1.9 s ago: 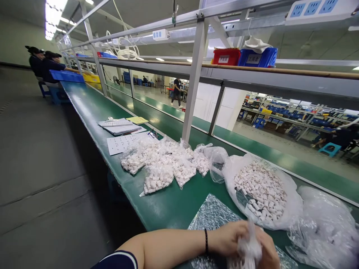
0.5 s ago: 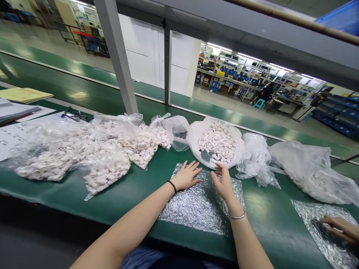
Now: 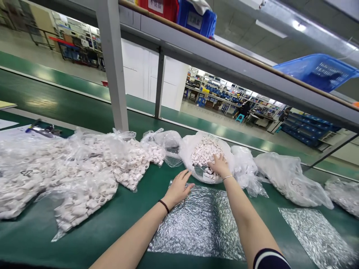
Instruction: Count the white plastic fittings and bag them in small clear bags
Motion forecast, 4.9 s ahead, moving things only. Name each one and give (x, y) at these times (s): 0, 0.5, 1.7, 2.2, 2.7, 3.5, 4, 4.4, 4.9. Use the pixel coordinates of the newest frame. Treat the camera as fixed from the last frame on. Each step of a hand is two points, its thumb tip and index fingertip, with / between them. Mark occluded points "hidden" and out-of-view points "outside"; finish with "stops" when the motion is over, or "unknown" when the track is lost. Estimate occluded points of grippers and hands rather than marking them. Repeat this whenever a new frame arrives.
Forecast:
handful of white plastic fittings: hidden hidden hidden hidden hidden (214, 164) (215, 177) (199, 202) (199, 199)
left hand: (192, 184)/(192, 173) (182, 170)/(182, 170) (183, 172)/(184, 175) (183, 173)/(184, 175) (183, 174)/(184, 175) (182, 173)/(183, 175) (193, 177)/(199, 177) (200, 188)/(209, 197) (195, 190)/(203, 191)
right hand: (208, 162)/(213, 155) (207, 161)/(211, 155) (207, 163)/(210, 159) (206, 163)/(209, 159) (206, 163)/(209, 161) (210, 158)/(212, 159) (207, 177)/(209, 175) (196, 208)/(192, 209) (195, 205)/(192, 199)

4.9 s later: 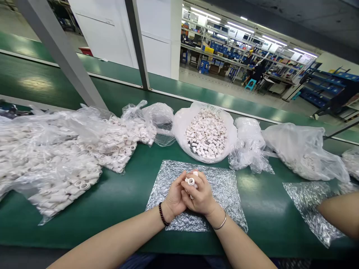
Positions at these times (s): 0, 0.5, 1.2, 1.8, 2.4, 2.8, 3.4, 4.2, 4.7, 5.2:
handful of white plastic fittings: (191, 182) (189, 184) (190, 183) (189, 191) (189, 189) (194, 185) (188, 178) (191, 181) stops
left hand: (188, 171)/(196, 172) (189, 172)/(194, 174) (189, 171)/(195, 173) (195, 174)/(197, 179) (188, 177)/(194, 178) (187, 174)/(198, 175) (182, 167)/(194, 166) (179, 167)/(196, 169) stops
right hand: (185, 190)/(181, 184) (181, 193)/(178, 192) (186, 193)/(181, 192) (187, 187)/(183, 185) (189, 185)/(189, 183) (224, 166)/(214, 169) (239, 177)/(235, 172) (226, 178)/(219, 168) (218, 184)/(222, 169) (234, 177)/(222, 167)

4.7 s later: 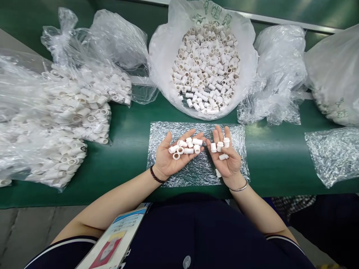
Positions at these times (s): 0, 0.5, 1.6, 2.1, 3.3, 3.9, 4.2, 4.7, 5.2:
handful of white plastic fittings: (187, 147) (187, 148) (189, 147) (188, 148) (193, 157) (193, 155) (175, 137) (188, 150) (192, 159)
left hand: (171, 131)/(194, 130) (171, 131)/(193, 130) (172, 131)/(194, 131) (171, 131)/(195, 131) (180, 137)/(206, 139) (176, 135)/(203, 138) (153, 120)/(180, 118) (170, 130)/(197, 132) (177, 138)/(206, 141)
right hand: (220, 147)/(227, 128) (243, 138)/(227, 126) (244, 142)/(229, 130) (225, 148)/(222, 135) (190, 164)/(200, 145) (225, 161)/(221, 136) (229, 153)/(220, 143) (200, 166)/(209, 146) (188, 168)/(198, 147)

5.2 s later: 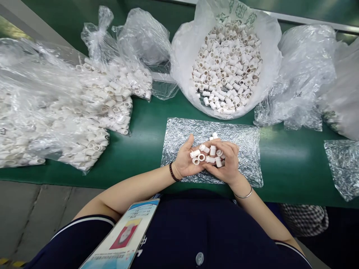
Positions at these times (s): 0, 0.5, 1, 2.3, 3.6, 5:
handful of white plastic fittings: (206, 155) (203, 155) (202, 155) (204, 145) (196, 160) (196, 160)
left hand: (192, 134)/(220, 140) (192, 133)/(220, 139) (191, 133)/(219, 138) (180, 124)/(205, 122) (198, 139)/(209, 125) (191, 133)/(201, 120)
right hand: (202, 163)/(216, 144) (206, 164)/(204, 154) (200, 169)/(205, 167) (223, 156)/(227, 134) (205, 100)/(213, 82) (218, 65)/(220, 69)

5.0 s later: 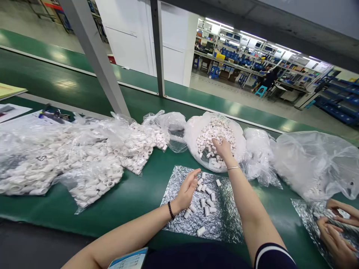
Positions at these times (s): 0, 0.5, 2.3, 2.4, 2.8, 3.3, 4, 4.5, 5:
handful of white plastic fittings: (219, 143) (192, 182) (190, 176) (190, 176) (189, 176) (191, 177) (192, 180) (194, 182) (196, 184)
left hand: (196, 177)/(202, 170) (190, 171)/(204, 171) (186, 169)/(194, 167) unknown
right hand: (213, 140)/(213, 141) (186, 183)/(189, 179) (132, 203)/(134, 200) (165, 194)/(164, 192) (207, 191)/(205, 186) (222, 179)/(218, 170) (226, 177)/(219, 174) (211, 185)/(211, 179) (207, 186)/(206, 183)

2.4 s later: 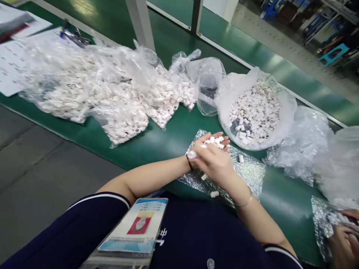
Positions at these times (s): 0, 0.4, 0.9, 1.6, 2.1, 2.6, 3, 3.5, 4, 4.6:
handful of white plastic fittings: (214, 145) (214, 145) (216, 146) (217, 150) (219, 153) (220, 155) (217, 150) (216, 149) (216, 148) (216, 146)
right hand: (192, 157)/(188, 153) (231, 165)/(229, 159) (250, 159)/(249, 148) (256, 158)/(250, 153) (238, 161)/(238, 155) (232, 161)/(232, 157) (257, 159)/(250, 156) (255, 159)/(251, 153) (252, 162)/(250, 150) (237, 165)/(237, 160)

